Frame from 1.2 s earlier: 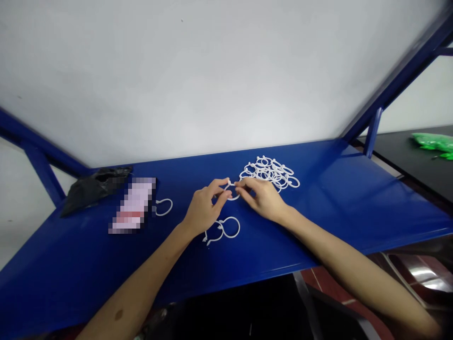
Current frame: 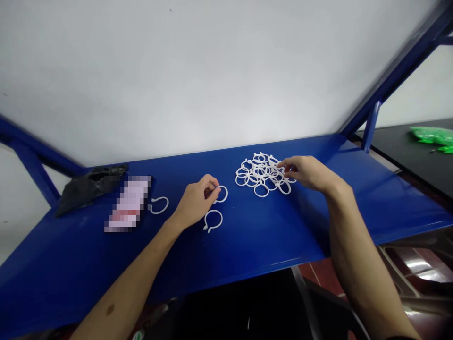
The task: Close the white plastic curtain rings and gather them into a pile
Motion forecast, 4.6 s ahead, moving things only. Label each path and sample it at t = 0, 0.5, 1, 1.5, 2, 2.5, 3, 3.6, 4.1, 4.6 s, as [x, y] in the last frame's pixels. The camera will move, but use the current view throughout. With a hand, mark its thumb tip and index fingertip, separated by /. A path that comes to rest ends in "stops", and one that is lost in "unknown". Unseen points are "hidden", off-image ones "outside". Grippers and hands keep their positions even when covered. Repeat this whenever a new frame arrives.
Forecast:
white plastic curtain ring: [221, 194] [230, 198] [228, 193] [230, 197] [286, 175] hidden hidden hidden hidden hidden
white plastic curtain ring: [213, 220] [213, 220] [213, 220] [213, 220] [215, 219] [220, 207] [224, 214] [226, 207] stops
left hand: [220, 189]/[218, 189] [227, 190]/[226, 189] [225, 186]/[227, 193] [225, 191]/[230, 196] [223, 213]/[220, 206] [216, 201]/[216, 201] [227, 205]/[227, 208] [224, 199]/[222, 204] stops
right hand: [284, 173]/[277, 171] [232, 198]/[226, 185] [236, 188]/[225, 180] [237, 197]/[224, 191] [284, 172]/[285, 174] [289, 174]/[288, 176] [294, 168]/[288, 166] [284, 183]/[285, 182] [285, 182]/[286, 185] [288, 177]/[289, 179]

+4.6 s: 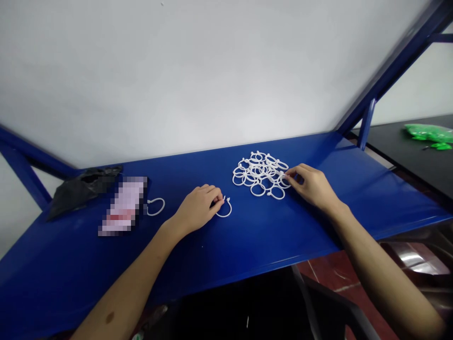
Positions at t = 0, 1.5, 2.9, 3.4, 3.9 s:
white plastic curtain ring: [224, 208] [223, 194] [253, 175] hidden hidden
white plastic curtain ring: [156, 207] [156, 207] [194, 190] [220, 184] [224, 192]
left hand: [221, 200]/[219, 204] [221, 188]/[222, 186] [200, 192]/[207, 185] [219, 190]/[218, 194] [221, 186]/[223, 183]
right hand: [285, 176]/[286, 178] [228, 189]/[231, 194] [253, 172]/[251, 175] [231, 190]/[230, 183] [231, 189]/[232, 186]

